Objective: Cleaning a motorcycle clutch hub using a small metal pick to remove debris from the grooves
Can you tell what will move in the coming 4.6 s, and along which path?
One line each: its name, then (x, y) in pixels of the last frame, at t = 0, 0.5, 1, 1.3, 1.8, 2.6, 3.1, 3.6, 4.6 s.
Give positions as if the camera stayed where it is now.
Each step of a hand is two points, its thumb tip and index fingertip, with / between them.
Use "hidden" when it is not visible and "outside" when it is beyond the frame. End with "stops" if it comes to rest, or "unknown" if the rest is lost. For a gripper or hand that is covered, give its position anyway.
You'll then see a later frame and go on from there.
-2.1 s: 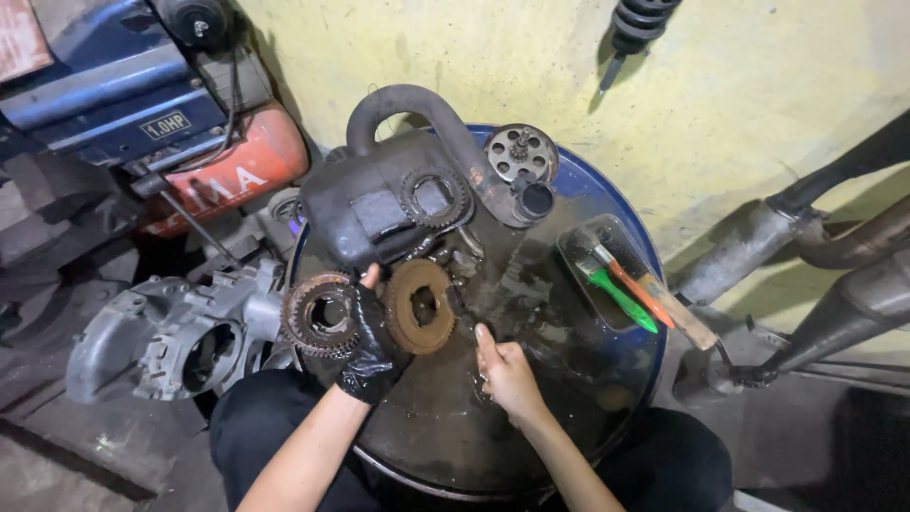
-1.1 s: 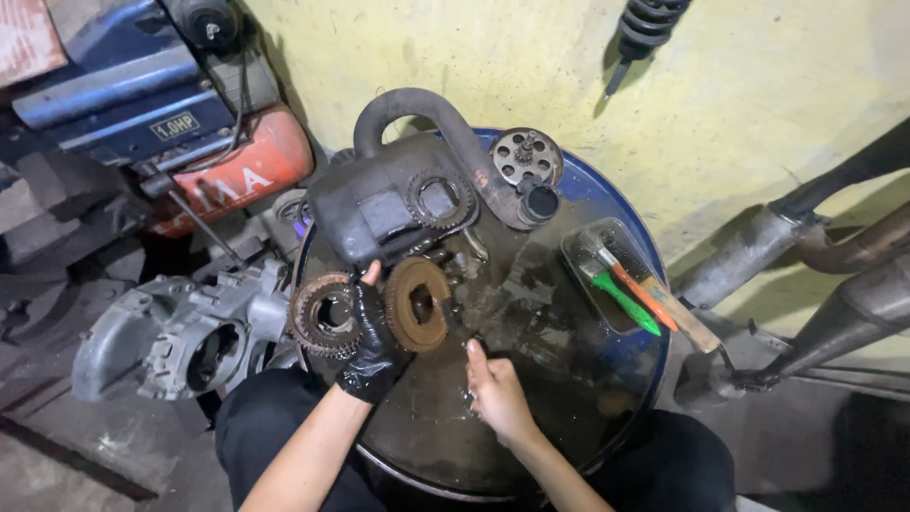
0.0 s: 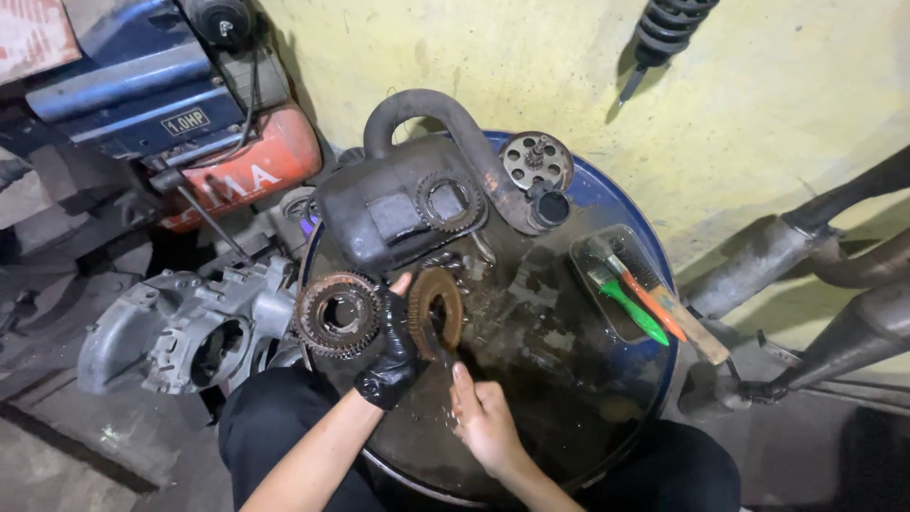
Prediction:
small black-handled wire brush: (449, 356) (478, 333) (455, 330) (479, 333) (453, 326) (444, 327) (464, 350) (458, 311) (446, 324)
left hand: (396, 290)/(408, 274) (393, 275)/(432, 273) (406, 287)/(422, 281) (397, 278)/(438, 275) (401, 281)/(429, 278) (399, 295)/(398, 270) (392, 280)/(415, 269) (396, 282)/(417, 279) (405, 275)/(446, 274)
right hand: (460, 366)/(467, 416) (486, 344)/(492, 387) (464, 339)/(473, 389) (487, 342)/(497, 386) (460, 332)/(470, 379) (450, 338)/(458, 387) (475, 356)/(481, 401) (467, 318)/(467, 373) (452, 333)/(469, 382)

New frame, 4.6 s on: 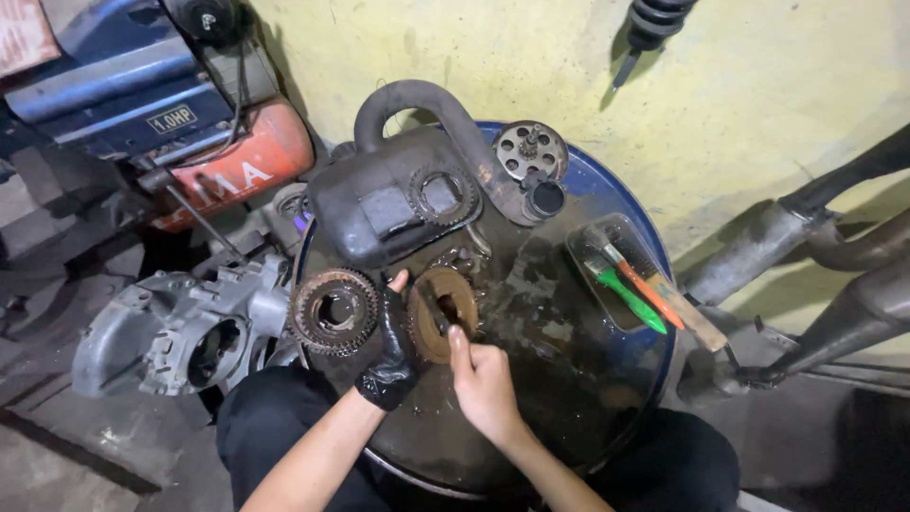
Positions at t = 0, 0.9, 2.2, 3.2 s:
rusty brown toothed gear: (444, 314) (444, 319) (432, 312) (425, 308)
small black-handled wire brush: (445, 323) (447, 339) (470, 325) (465, 314)
left hand: (403, 274)/(444, 271) (403, 304)/(407, 283) (399, 278)/(430, 272) (383, 266)/(407, 262)
right hand: (452, 331)/(470, 381) (455, 349)/(474, 395) (475, 338)/(486, 383) (471, 314)/(486, 366)

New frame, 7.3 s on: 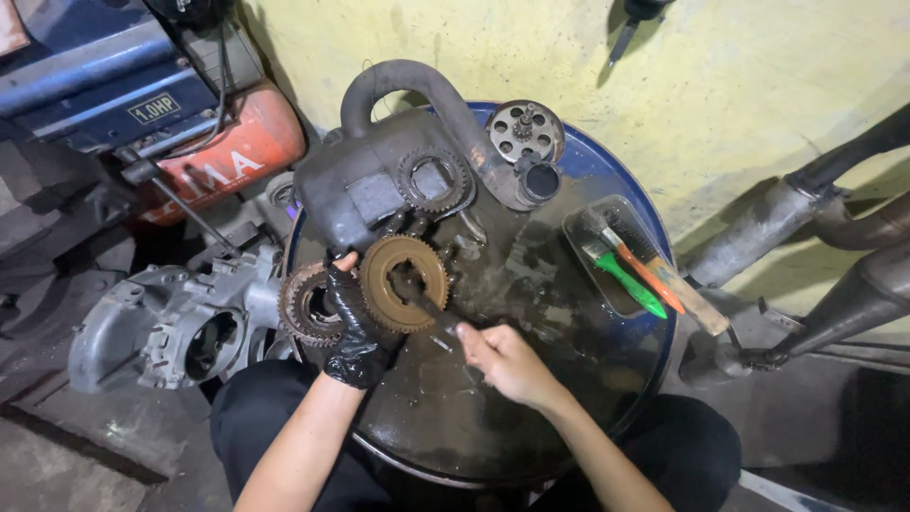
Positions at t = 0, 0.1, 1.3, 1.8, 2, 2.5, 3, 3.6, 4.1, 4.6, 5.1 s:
rusty brown toothed gear: (404, 283) (415, 288) (422, 295) (419, 297) (409, 290) (407, 286) (436, 316) (407, 289) (443, 319) (407, 292) (437, 314)
small black-handled wire brush: (439, 316) (434, 332) (439, 328) (473, 291) (466, 300) (445, 330) (459, 306) (450, 330) (459, 307) (462, 313) (449, 314)
left hand: (359, 240)/(394, 240) (369, 246)/(404, 247) (373, 255)/(406, 251) (372, 249)/(403, 239) (359, 253)/(391, 244) (357, 255)/(386, 243) (405, 275)/(443, 274) (353, 255)/(388, 242) (407, 277)/(437, 272) (351, 253)/(380, 242) (399, 271)/(426, 265)
right hand: (462, 327)/(481, 369) (451, 341)/(470, 381) (452, 330)/(468, 372) (489, 299)/(499, 342) (482, 304)/(501, 342) (457, 334)/(489, 368) (472, 311)/(482, 351) (465, 328)/(499, 363) (471, 313)/(481, 358) (471, 310)/(495, 356) (460, 317)/(469, 363)

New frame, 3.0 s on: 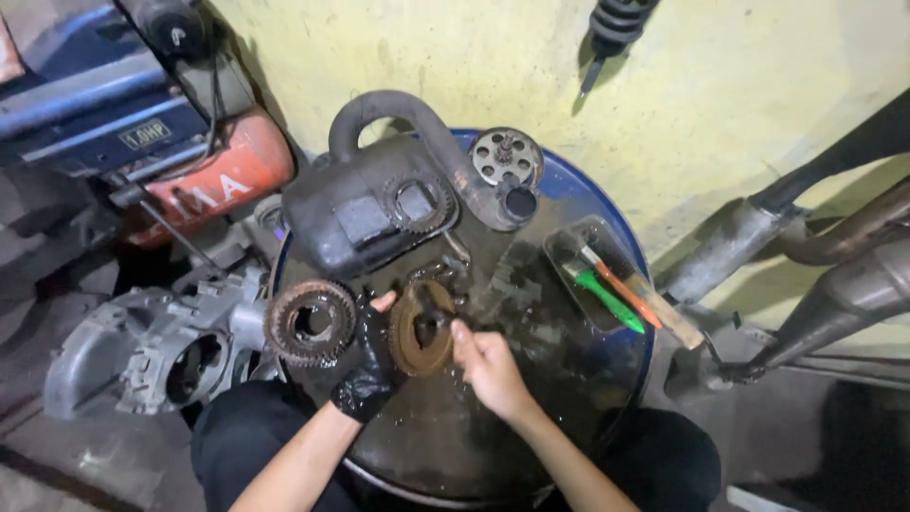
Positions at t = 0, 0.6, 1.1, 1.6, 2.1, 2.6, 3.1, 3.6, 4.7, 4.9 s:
rusty brown toothed gear: (422, 329) (393, 302) (429, 332) (394, 305) (423, 327) (417, 316) (390, 303) (413, 317) (420, 326) (390, 304)
small black-handled wire brush: (445, 319) (436, 341) (445, 319) (448, 325) (435, 326) (454, 302) (439, 334) (426, 331) (452, 305) (446, 318)
left hand: (392, 289)/(430, 287) (340, 269)/(375, 256) (394, 291)/(423, 285) (338, 267)/(366, 256) (386, 285)/(413, 279) (375, 268)/(415, 267) (348, 271)/(379, 260) (363, 293)/(381, 281) (383, 291)/(403, 287) (362, 280)/(381, 275)
right hand: (458, 322)/(468, 362) (451, 340)/(484, 373) (457, 325)/(467, 369) (456, 322)/(480, 367) (446, 329)/(455, 375) (464, 305)/(474, 351) (452, 332)/(471, 376) (436, 335)/(452, 380) (461, 313)/(468, 360) (457, 322)/(472, 368)

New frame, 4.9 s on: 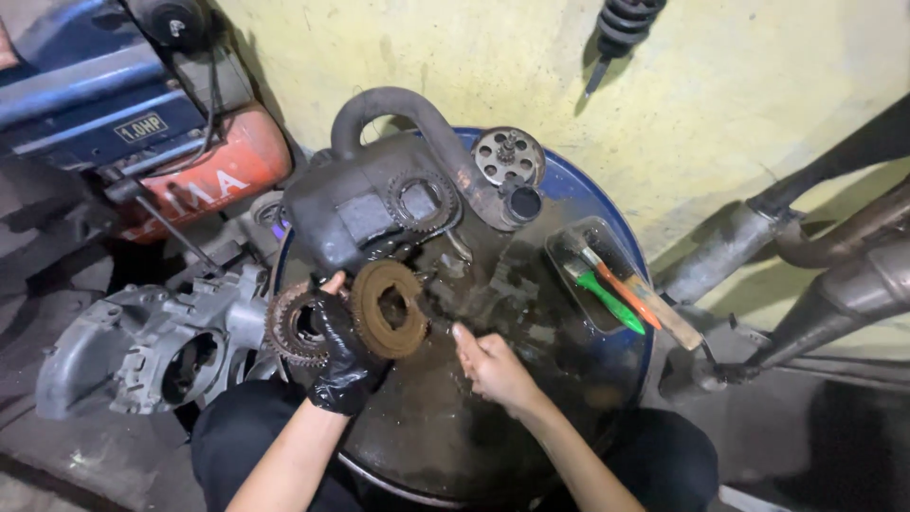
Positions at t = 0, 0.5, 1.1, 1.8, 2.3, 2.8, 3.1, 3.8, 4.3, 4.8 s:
rusty brown toothed gear: (390, 309) (420, 330) (393, 309) (385, 310) (416, 331) (388, 308) (407, 322) (397, 312) (390, 311) (404, 320)
small black-handled wire brush: (446, 323) (439, 318) (420, 364) (435, 342) (438, 317) (428, 358) (424, 324) (420, 355) (444, 327) (424, 331)
left hand: (361, 285)/(381, 280) (381, 296)/(395, 292) (360, 288)/(370, 286) (358, 283)/(392, 284) (383, 299)/(409, 294) (354, 292)/(370, 284) (368, 297)/(383, 294) (361, 303)/(373, 290) (380, 297)/(400, 290) (376, 294)/(397, 287)
right hand: (456, 326)/(472, 373) (453, 328)/(467, 371) (433, 366)/(462, 405) (449, 344)/(477, 383) (450, 323)/(462, 369) (441, 358)/(476, 389) (432, 332)/(450, 378) (431, 355)/(461, 395) (454, 328)/(477, 367) (432, 335)/(453, 378)

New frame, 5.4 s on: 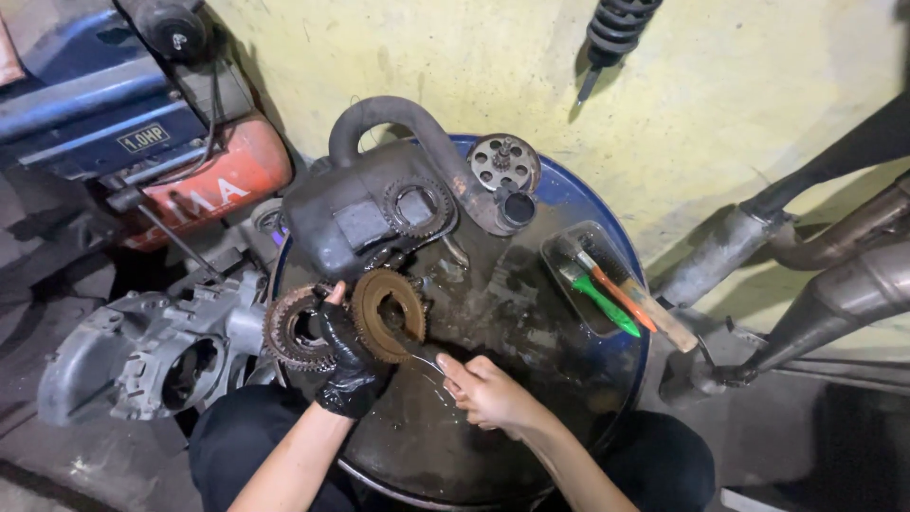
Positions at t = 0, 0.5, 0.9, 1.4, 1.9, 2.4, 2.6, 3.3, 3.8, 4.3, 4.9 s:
rusty brown toothed gear: (388, 314) (390, 315) (399, 321) (403, 333) (416, 319) (422, 317) (424, 317) (430, 317) (437, 312) (420, 313) (419, 320)
small black-handled wire brush: (428, 356) (367, 409) (432, 340) (448, 336) (470, 334) (480, 327) (489, 327) (493, 325) (505, 328) (496, 323) (481, 314)
left hand: (335, 289)/(365, 272) (335, 284)/(376, 272) (348, 283)/(400, 277) (372, 268)/(421, 260) (382, 268)/(414, 279) (383, 270)/(412, 277) (387, 269)/(415, 278) (403, 276)/(411, 283) (455, 312)/(436, 297) (445, 317)/(430, 298) (433, 324)/(417, 299)
right hand: (438, 352)/(464, 393) (390, 403)/(425, 433) (442, 349)/(463, 390) (459, 343)/(478, 380) (473, 335)/(499, 377) (482, 329)/(504, 371) (489, 324)/(508, 367) (489, 326)/(513, 365) (502, 311)/(499, 351) (504, 326)/(491, 348) (491, 331)/(477, 306)

